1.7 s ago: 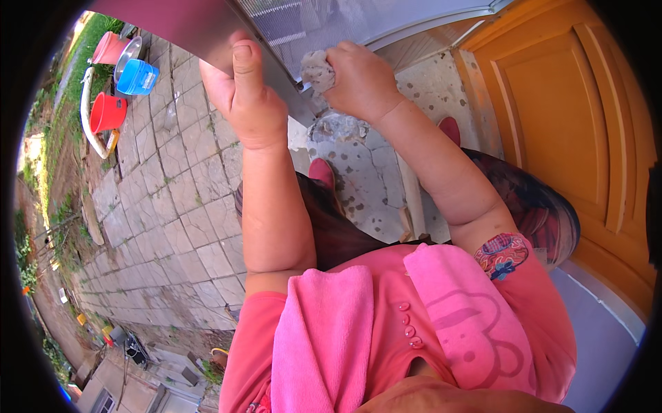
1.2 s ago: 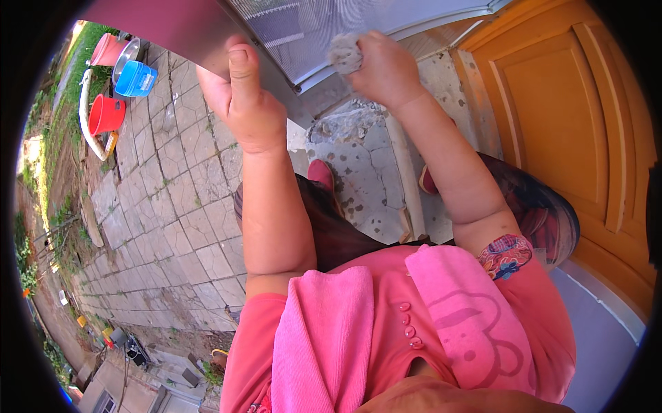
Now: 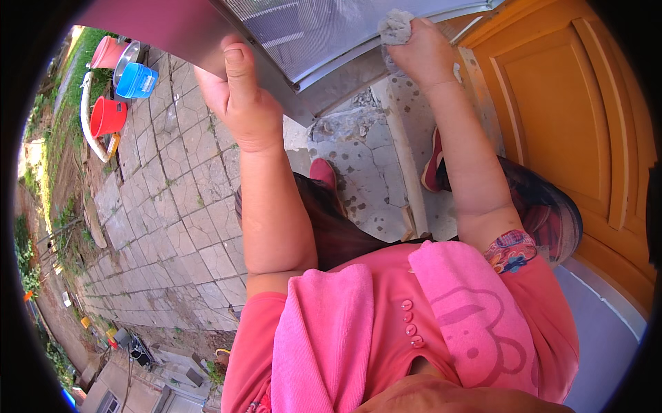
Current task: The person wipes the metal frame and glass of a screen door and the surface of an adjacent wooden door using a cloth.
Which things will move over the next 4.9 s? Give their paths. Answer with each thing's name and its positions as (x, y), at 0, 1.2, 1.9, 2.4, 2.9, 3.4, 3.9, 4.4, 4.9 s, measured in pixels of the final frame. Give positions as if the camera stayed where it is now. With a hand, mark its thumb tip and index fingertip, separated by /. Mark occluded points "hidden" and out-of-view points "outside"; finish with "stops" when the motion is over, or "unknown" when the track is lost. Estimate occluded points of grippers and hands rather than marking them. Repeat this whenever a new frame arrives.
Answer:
grey cleaning cloth: (395, 29) (422, 25) (439, 14) (431, 17) (447, 11) (475, 10) (438, 13) (389, 31) (451, 16)
metal-framed screen door: (310, 26) (295, 12) outside outside outside outside outside outside outside
left hand: (225, 48)/(233, 29) (212, 52)/(223, 33) (192, 61)/(208, 31) (183, 65)/(197, 34) (180, 65)/(189, 35) (186, 63)/(192, 34) (186, 52)/(202, 23) (191, 52)/(208, 24) (191, 48)/(215, 23)
right hand: (388, 39)/(396, 29) (412, 28)/(427, 17) (433, 20)/(443, 7) (429, 23)/(435, 10) (450, 21)/(454, 10) (477, 11)/(482, 8) (440, 19)/(447, 11) (390, 43)/(397, 23) (444, 13)/(454, 9)

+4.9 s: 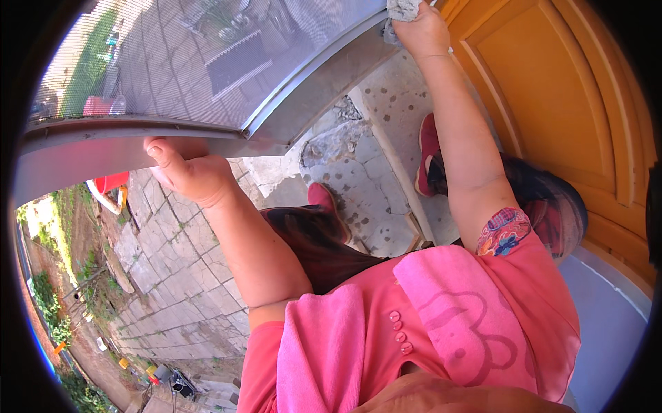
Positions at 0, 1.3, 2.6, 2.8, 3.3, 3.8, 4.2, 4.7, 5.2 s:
grey cleaning cloth: (401, 11) (371, 38) (290, 106) (332, 73) (350, 36) (277, 99) (332, 48) (311, 69) (275, 108)
metal-framed screen door: (207, 60) (227, 83) (257, 91) (256, 90) (247, 90) (231, 89) (231, 96) (228, 98) (223, 94)
left hand: (143, 152)/(160, 111) (149, 143)/(164, 110) (165, 121)/(163, 94) (164, 118)/(164, 94) (160, 126)/(160, 102) (160, 136)/(164, 111) (160, 137)/(168, 111) (158, 138)/(163, 111) (157, 143)/(164, 112)
right hand: (392, 11)/(403, 2) (365, 43)/(367, 24) (296, 117)/(287, 90) (322, 75)/(323, 55) (339, 43)/(357, 20) (287, 122)/(279, 98) (331, 59)/(341, 40) (321, 74)/(319, 52) (291, 108)/(277, 94)

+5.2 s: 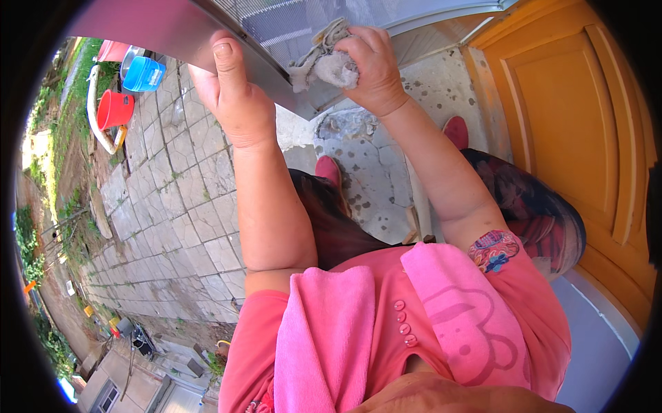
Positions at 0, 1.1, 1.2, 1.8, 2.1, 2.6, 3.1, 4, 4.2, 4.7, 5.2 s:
grey cleaning cloth: (327, 62) (344, 53) (331, 62) (322, 68) (416, 19) (310, 73) (360, 28) outside hidden hidden hidden
metal-framed screen door: (300, 23) (299, 24) (298, 23) (273, 4) outside outside outside outside outside hidden outside
left hand: (213, 44)/(224, 23) (216, 44)/(225, 21) (215, 45)/(225, 22) (199, 49)/(216, 30) (198, 48)/(210, 16) (194, 52)/(216, 29) (209, 49)/(218, 30) (240, 47)/(246, 50) (245, 51)/(244, 50) (251, 49)/(253, 51) (255, 48)/(254, 50)
right hand: (341, 68)/(336, 49) (354, 59)/(354, 38) (345, 65)/(342, 45) (341, 69)/(341, 50) (410, 23)/(435, 5) (322, 79)/(318, 48) (356, 37)/(378, 7) outside unknown

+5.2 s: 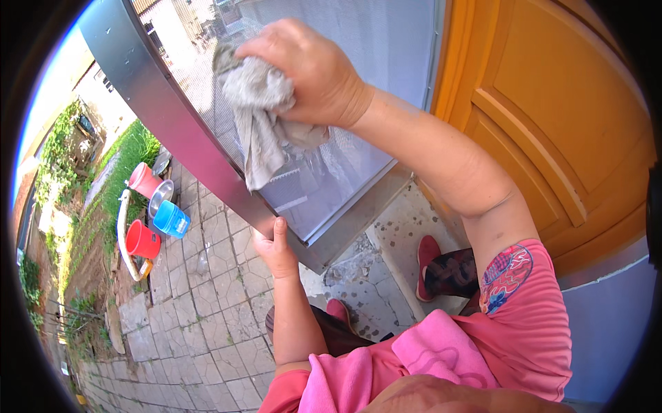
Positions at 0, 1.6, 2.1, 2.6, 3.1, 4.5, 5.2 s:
grey cleaning cloth: (259, 103) hidden (283, 129) (293, 141) (414, 69) (387, 8) outside
metal-framed screen door: (300, 119) (295, 107) (306, 126) (296, 132) (298, 123) (285, 99) (294, 81)

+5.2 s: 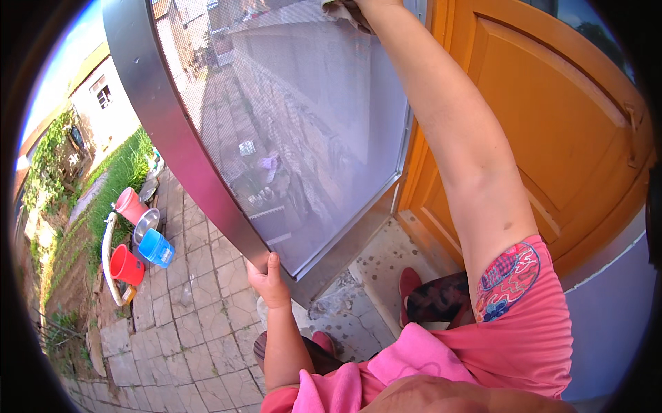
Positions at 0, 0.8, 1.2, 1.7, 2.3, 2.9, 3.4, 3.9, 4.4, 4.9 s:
grey cleaning cloth: (346, 11) (374, 25) (228, 69) (299, 82) (332, 83) (333, 80) (375, 104) (319, 157) (388, 173) (381, 177)
metal-framed screen door: (284, 124) (287, 127) (273, 146) (275, 147) (278, 146) (270, 150) (274, 161) (271, 162) (272, 171) (273, 178)
right hand: outside outside (224, 6)/outside (291, 23)/outside (323, 29)/(332, 10) (332, 23)/(336, 11) (373, 48)/(379, 41) (321, 147)/(328, 123) (392, 141)/(377, 140) (382, 144)/(368, 144)

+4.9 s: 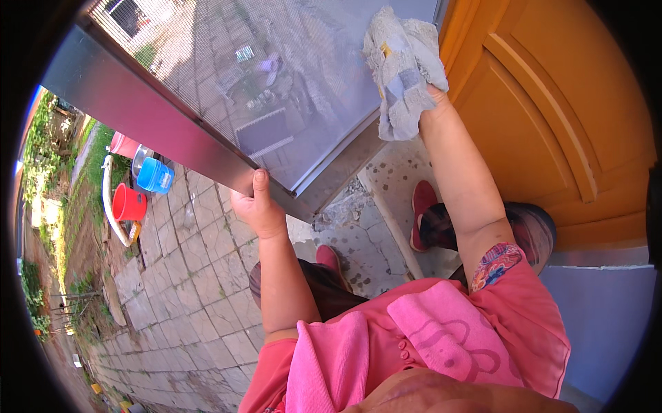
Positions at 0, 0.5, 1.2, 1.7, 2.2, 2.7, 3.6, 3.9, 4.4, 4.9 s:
grey cleaning cloth: (403, 70) (279, 119) (313, 150) (326, 114) (274, 118) (295, 170) (276, 175) (216, 146) hidden (407, 59)
metal-framed screen door: (259, 72) (266, 63) (275, 114) (261, 114) (220, 111) (296, 99) (310, 39) outside (308, 26) (269, 5)
left hand: (257, 169)/(257, 170) (256, 169)/(256, 169) (252, 168)/(253, 167) (251, 169)/(254, 168) (253, 169)/(254, 172) (244, 180)/(251, 158) (237, 184)/(265, 160) (242, 182)/(268, 161) (251, 170)/(263, 156) (228, 165)/(242, 151)
right hand: (405, 31)/(386, 29) (284, 110)/(286, 71) (315, 145)/(315, 120) (326, 119)/(336, 92) (276, 107)/(282, 69) (295, 165)/(288, 143) (278, 178)/(259, 150) (220, 137)/(185, 102) unknown

